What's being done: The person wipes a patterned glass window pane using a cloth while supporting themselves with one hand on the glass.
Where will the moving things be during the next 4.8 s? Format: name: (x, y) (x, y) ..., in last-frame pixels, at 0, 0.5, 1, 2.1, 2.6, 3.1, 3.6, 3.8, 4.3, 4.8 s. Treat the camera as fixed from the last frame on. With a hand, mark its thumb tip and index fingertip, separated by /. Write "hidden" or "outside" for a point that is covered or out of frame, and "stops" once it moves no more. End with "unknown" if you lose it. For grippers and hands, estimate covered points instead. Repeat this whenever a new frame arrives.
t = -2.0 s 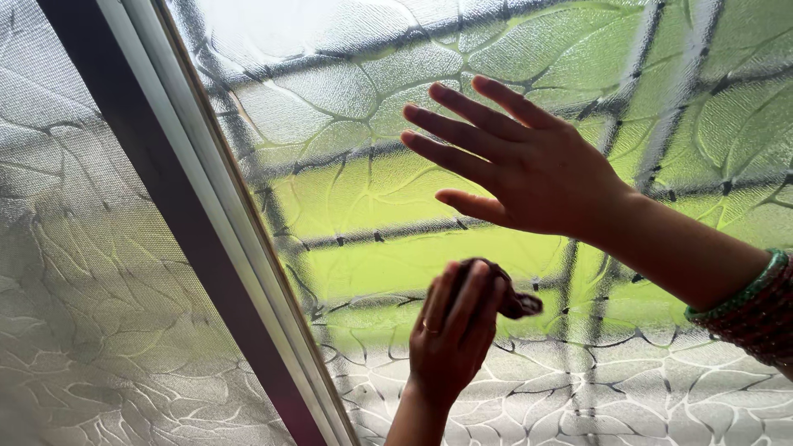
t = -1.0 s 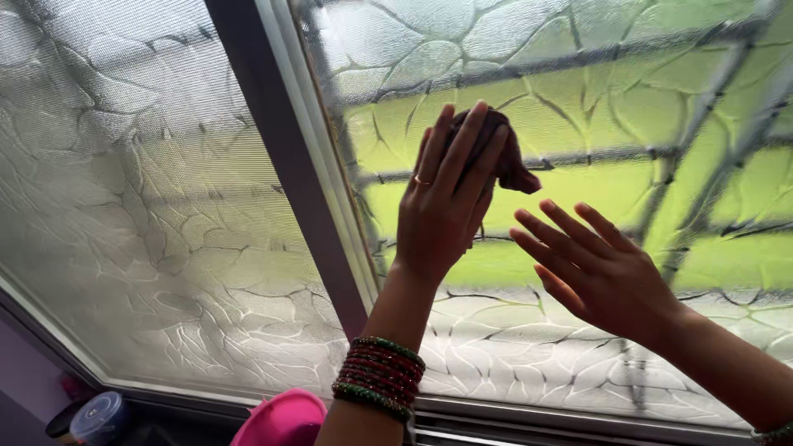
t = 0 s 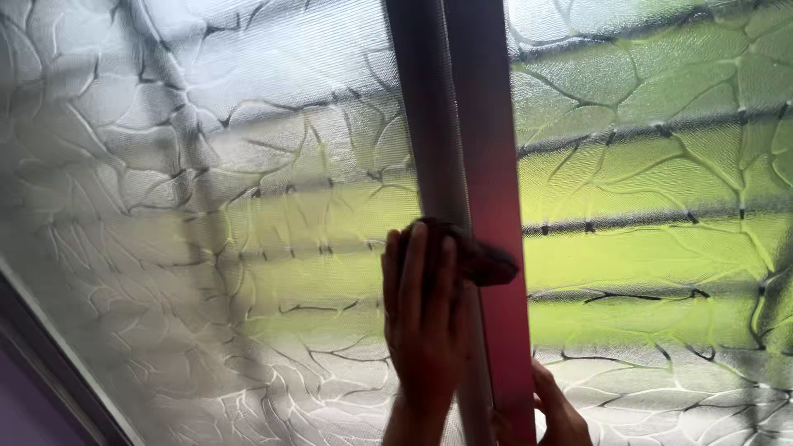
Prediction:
dark maroon cloth: (456, 254) (467, 265) (452, 262) (461, 265) (437, 258) (410, 257) (472, 257) (476, 257) (445, 283) (524, 281)
sliding mesh screen with metal frame: (260, 223) (356, 245) (357, 250) (502, 257) (500, 265) (523, 261) (578, 265) (570, 276) (537, 263) (607, 244)
left hand: (472, 281)/(454, 242) (483, 293)/(476, 256) (461, 286)/(454, 247) (473, 286)/(463, 250) (449, 276)/(442, 242) (424, 277)/(415, 245) (484, 279)/(481, 245) (487, 283)/(484, 246) (453, 303)/(456, 271) (530, 302)/(546, 271)
right hand: (497, 407)/(523, 352) (609, 388)/(652, 334) (507, 318)/(508, 257) (686, 331)/(711, 268) (547, 320)/(549, 257) (683, 324)/(699, 260) (689, 343)/(726, 288) (519, 374)/(517, 315) (516, 364)/(509, 309) (619, 370)/(623, 312)

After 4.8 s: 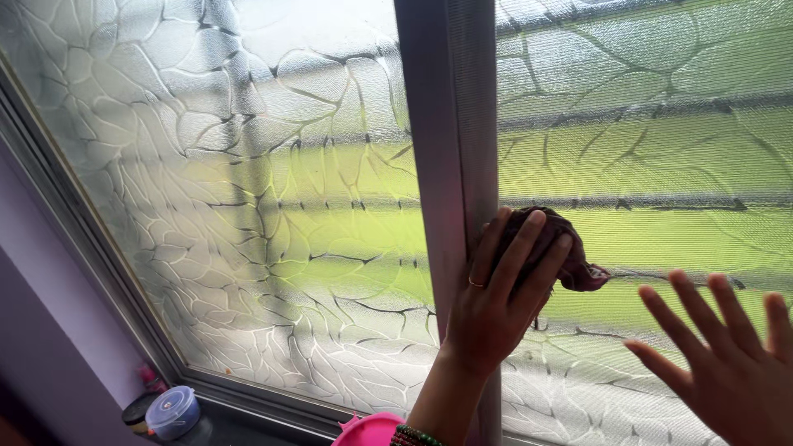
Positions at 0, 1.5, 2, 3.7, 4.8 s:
dark maroon cloth: (545, 248) (375, 254) (296, 147) hidden (296, 83)
sliding mesh screen with metal frame: (638, 223) outside stops
left hand: (549, 269)/(568, 240) (375, 264)/(375, 233) (302, 164)/(287, 125) unknown
right hand: (632, 351)/(644, 294) (404, 282)/(411, 231) (357, 183)/(372, 128) (370, 186)/(385, 134) (358, 123)/(369, 63)

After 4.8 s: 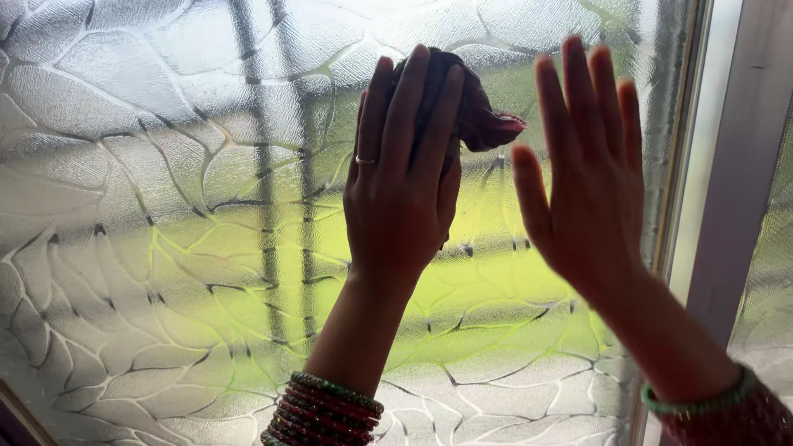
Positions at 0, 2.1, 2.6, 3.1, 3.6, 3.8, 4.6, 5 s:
dark maroon cloth: (456, 102) outside outside outside outside outside outside outside
left hand: (450, 138)/(452, 75) outside unknown
right hand: (521, 153)/(549, 74) outside outside outside outside outside outside (300, 31)/outside

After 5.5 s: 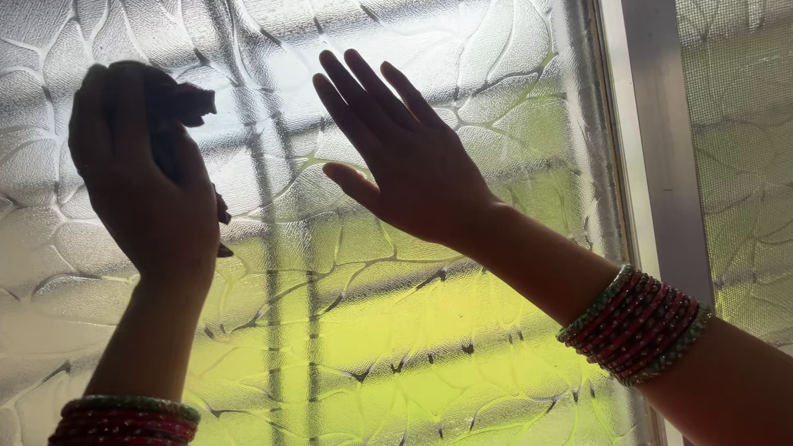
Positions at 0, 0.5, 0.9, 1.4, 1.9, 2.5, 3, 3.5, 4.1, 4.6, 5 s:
dark maroon cloth: (159, 109) (214, 160) (211, 151) (235, 120) (181, 127) (197, 128) (290, 193) (325, 226) (236, 169) stops
left hand: (171, 142)/(140, 81) (219, 199)/(201, 139) (227, 186)/(204, 120) (247, 136)/(217, 91) (193, 155)/(158, 96) (201, 142)/(171, 92) (286, 219)/(277, 164) (311, 244)/(311, 193) (238, 192)/(220, 148) stops
right hand: (324, 171)/(320, 79) (324, 170)/(324, 81) (324, 168)/(330, 81) (327, 166)/(329, 79) (328, 165)/(327, 78) (330, 166)/(327, 81) (329, 164)/(329, 78) (331, 162)/(329, 79) (330, 162)/(333, 79) (332, 162)/(339, 85) (333, 163)/(330, 80)

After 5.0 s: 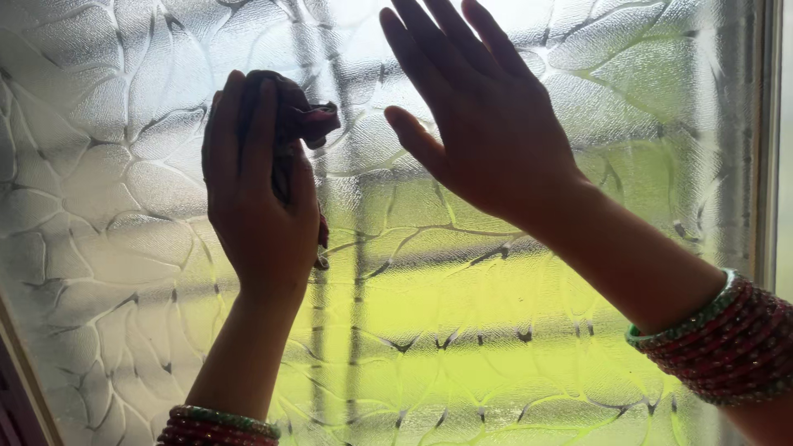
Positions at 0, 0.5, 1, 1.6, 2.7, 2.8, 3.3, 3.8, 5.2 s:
dark maroon cloth: (285, 121) (293, 110) (301, 120) (293, 113) (289, 105) (318, 134) (257, 175) (292, 179) (219, 218)
left hand: (289, 148)/(265, 94) (298, 139)/(269, 78) (303, 150)/(267, 90) (297, 140)/(263, 83) (299, 140)/(267, 85) (310, 162)/(291, 103) (254, 202)/(227, 152) (285, 212)/(269, 160) (238, 237)/(208, 192)
right hand: (389, 113)/(391, 11) (395, 109)/(388, 9) (395, 114)/(386, 12) (390, 107)/(385, 7) (390, 116)/(387, 17) (392, 114)/(387, 18) (393, 117)/(390, 19) (393, 121)/(392, 33) (345, 312)/(342, 228)

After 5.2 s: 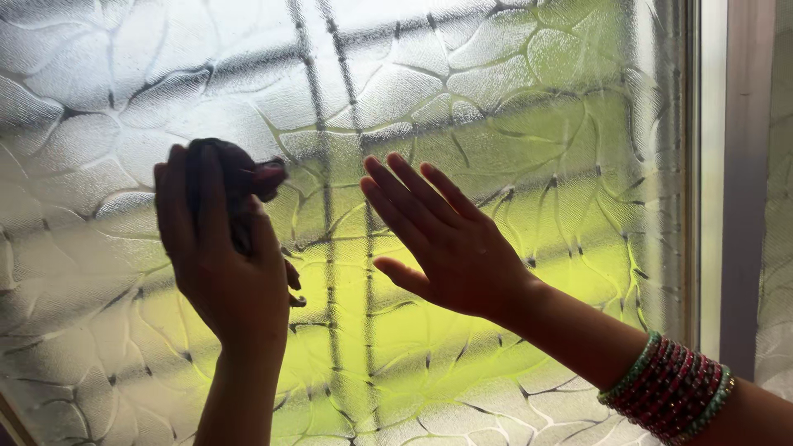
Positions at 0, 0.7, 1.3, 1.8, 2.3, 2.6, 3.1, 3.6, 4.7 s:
dark maroon cloth: (235, 183) (307, 201) (298, 35) outside outside (99, 65) (95, 123) (57, 4) outside
left hand: (254, 202)/(223, 156) (290, 220)/(279, 171) (290, 73)/(288, 7) outside outside (108, 98)/(63, 33) (107, 159)/(67, 97) (65, 45)/outside outside
right hand: (373, 262)/(369, 179) (372, 263)/(368, 179) (371, 264)/(367, 180) (254, 36)/outside (208, 82)/outside (197, 75)/outside (187, 181)/(141, 85) (185, 183)/(139, 88) (126, 137)/(79, 35)

